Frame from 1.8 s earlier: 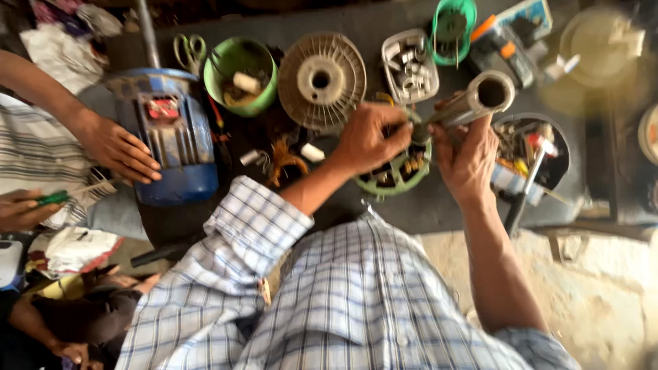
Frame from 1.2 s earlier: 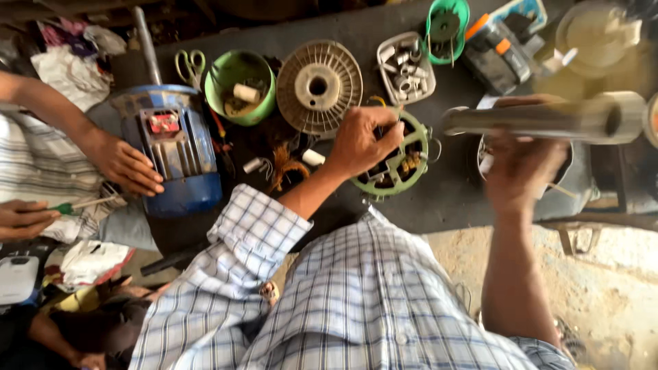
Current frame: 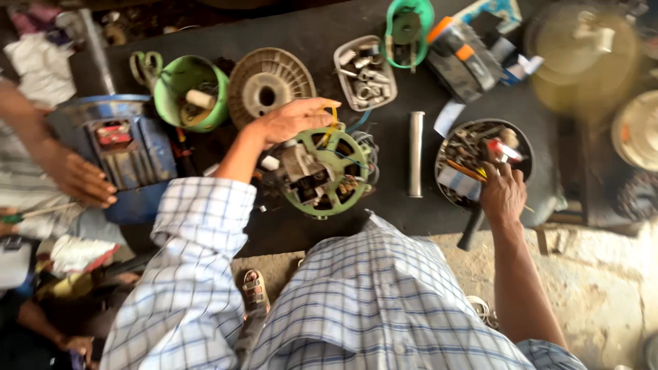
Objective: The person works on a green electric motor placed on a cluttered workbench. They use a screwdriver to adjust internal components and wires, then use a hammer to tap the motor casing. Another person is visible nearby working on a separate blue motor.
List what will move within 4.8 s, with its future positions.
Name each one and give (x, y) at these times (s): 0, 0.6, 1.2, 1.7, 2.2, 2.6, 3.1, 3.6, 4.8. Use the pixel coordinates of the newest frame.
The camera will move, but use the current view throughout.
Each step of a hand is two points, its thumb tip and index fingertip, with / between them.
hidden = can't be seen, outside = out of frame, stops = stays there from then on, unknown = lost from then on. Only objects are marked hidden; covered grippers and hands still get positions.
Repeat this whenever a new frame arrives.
green electric motor with black pole: (324, 173) (333, 183) (326, 186) (321, 190) (327, 185) (332, 183) (333, 184) (333, 192) (343, 196)
small yellow screwdriver: hidden (491, 174) (452, 160) (378, 160) (352, 157) (351, 158) (344, 160) (339, 157) (391, 134)
left hand: (330, 122)/(339, 105) (339, 149)/(357, 120) (333, 155)/(350, 111) (330, 150)/(342, 114) (335, 144)/(345, 124) (336, 145)/(343, 126) (332, 140)/(340, 128) (335, 147)/(343, 136) (241, 228)/(238, 216)
right hand: (489, 177)/(482, 163) (487, 172)/(493, 167) (463, 163)/(462, 153) (385, 165)/(378, 157) (353, 164)/(345, 161) (352, 167)/(343, 165) (343, 169)/(338, 169) (342, 164)/(336, 166) (385, 225)/(391, 213)

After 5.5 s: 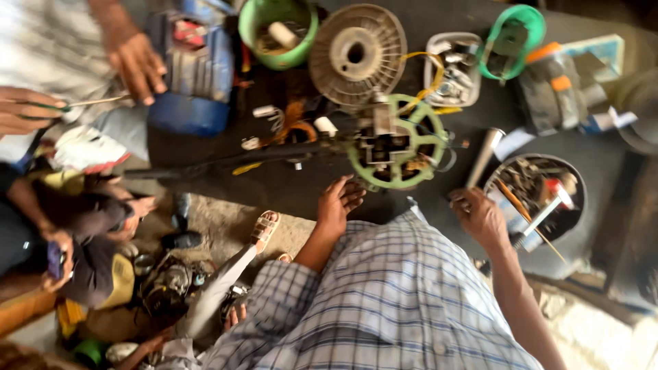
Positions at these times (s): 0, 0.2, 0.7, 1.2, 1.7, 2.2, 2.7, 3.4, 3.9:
left hand: (342, 178)/(351, 177) (341, 177)/(350, 174) (357, 181)/(388, 183) (333, 181)/(341, 181) (268, 173)/(263, 164) (351, 197)/(357, 192) (359, 195)/(363, 190) (368, 194)/(371, 195) (360, 195)/(362, 191)
right hand: (457, 204)/(455, 196) (461, 198)/(461, 192) (508, 206)/(506, 197) (481, 203)/(484, 196) (510, 208)/(513, 202) (543, 249)/(542, 245) (505, 257)/(537, 236) (477, 152)/(483, 136) (458, 117)/(459, 104)

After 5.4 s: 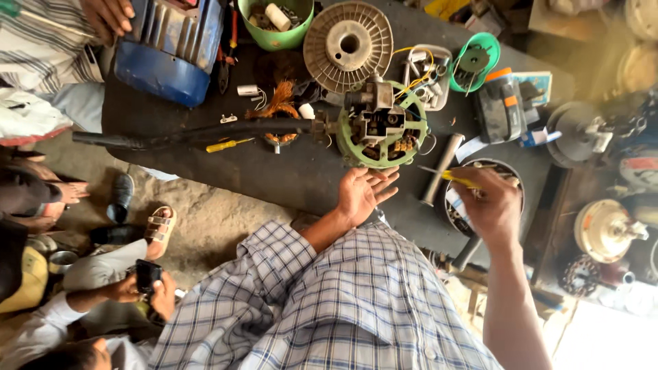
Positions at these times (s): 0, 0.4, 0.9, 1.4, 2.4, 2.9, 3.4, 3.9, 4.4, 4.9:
green electric motor with black pole: (381, 124) (381, 124) (381, 124) (381, 124) (381, 124) (381, 124) (381, 124) (381, 124) (381, 124) (343, 91)
small yellow screwdriver: (452, 178) (409, 150) (392, 133) (383, 126) (375, 118) (389, 122) (389, 126) (384, 125) (387, 126) (326, 122)
left hand: (363, 168)/(382, 178) (352, 163)/(373, 172) (345, 162)/(371, 160) (346, 162)/(367, 156) (347, 158)/(370, 150) (347, 158)/(370, 148) (347, 156)/(369, 146) (348, 156)/(364, 142) (353, 153)/(367, 144) (308, 129)/(300, 119)
right hand: (452, 180)/(455, 170) (409, 155)/(407, 146) (392, 141)/(391, 131) (382, 135)/(404, 119) (385, 130)/(382, 123) (389, 130)/(392, 115) (394, 128)/(413, 122) (390, 133)/(396, 121) (387, 133)/(403, 121) (329, 129)/(321, 116)

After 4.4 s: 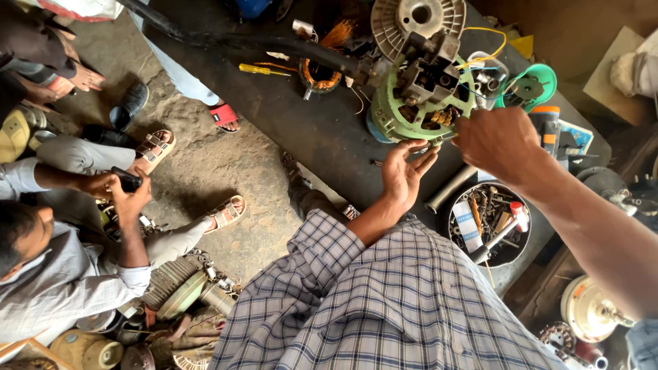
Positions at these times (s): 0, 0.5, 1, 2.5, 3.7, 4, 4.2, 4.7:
green electric motor with black pole: (422, 97) (415, 82) (402, 80) (399, 93) (416, 81) (415, 91) (430, 106) (430, 106)
small yellow screwdriver: (452, 134) (410, 102) (387, 87) hidden hidden (409, 139) (423, 188) (419, 175)
left hand: (404, 145)/(419, 143) (369, 104)/(361, 91) (367, 105)/(357, 93) (379, 115)/(337, 98) (379, 120)/(343, 101) (370, 123)/(344, 101) (357, 130)/(338, 105) (322, 110)/(321, 64)
right hand: (454, 140)/(475, 135) (417, 110)/(414, 94) (394, 88)/(396, 84) (387, 86)/(378, 76) (375, 88)/(375, 75) (400, 145)/(413, 136) (419, 188)/(427, 182) (426, 185)/(429, 174)

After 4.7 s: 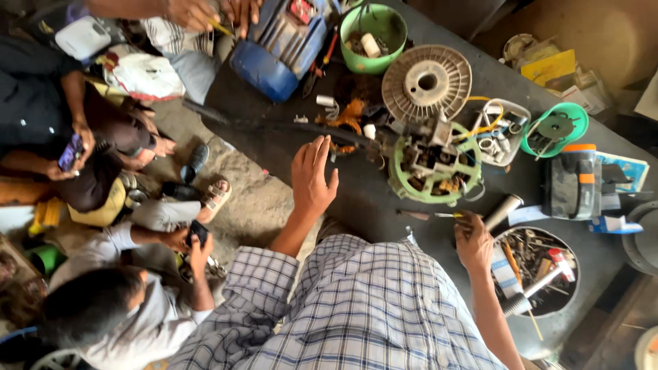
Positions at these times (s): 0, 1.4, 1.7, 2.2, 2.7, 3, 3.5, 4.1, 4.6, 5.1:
green electric motor with black pole: (435, 162) (435, 162) (435, 162) (435, 162) (435, 162) (435, 162) (435, 162) (454, 148) (455, 144) (457, 140)
red-handled pliers: (318, 70) (318, 70) (312, 59) (312, 54) (362, 118) (389, 202) (429, 238) (429, 222) stops
left hand: (335, 171)/(326, 137) (313, 83)/(327, 63) (309, 86)/(325, 63) (310, 29)/(322, 4) (373, 49)/outside (405, 122)/(428, 70) (405, 148)/(423, 129) (411, 174)/(408, 166) (413, 174)/(414, 167) (393, 152)/(418, 92)
right hand: (459, 225)/(461, 213) (413, 271)/(416, 265) (413, 264)/(415, 260) (430, 250)/(431, 242) (385, 175)/(433, 135) (388, 220)/(418, 191) (411, 245)/(439, 244) (449, 175)/(468, 157) (451, 164)/(465, 149) (458, 222)/(465, 213)

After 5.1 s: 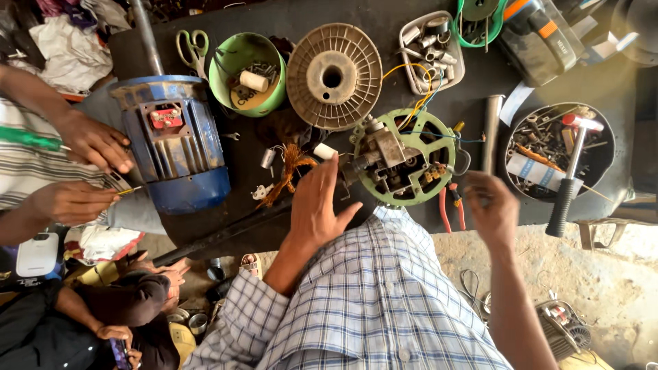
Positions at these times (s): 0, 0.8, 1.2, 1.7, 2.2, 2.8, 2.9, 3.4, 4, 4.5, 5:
left hand: (360, 205)/(333, 157) (349, 189)/(331, 132) (340, 192)/(321, 126) (341, 194)/(323, 134) (343, 199)/(326, 135) (360, 200)/(328, 136) (368, 192)/(332, 137) (367, 170)/(340, 130) (369, 170)/(342, 129) (374, 174)/(347, 134) (373, 174)/(344, 136)
right hand: (468, 188)/(468, 175) (430, 218)/(451, 178) (434, 204)/(454, 173) (422, 194)/(444, 164) (461, 176)/(451, 147) (419, 144)/(418, 97) (417, 135)/(409, 100) (417, 117)/(416, 106) (422, 112)/(420, 98) (433, 106)/(433, 98) (460, 116)/(449, 106)

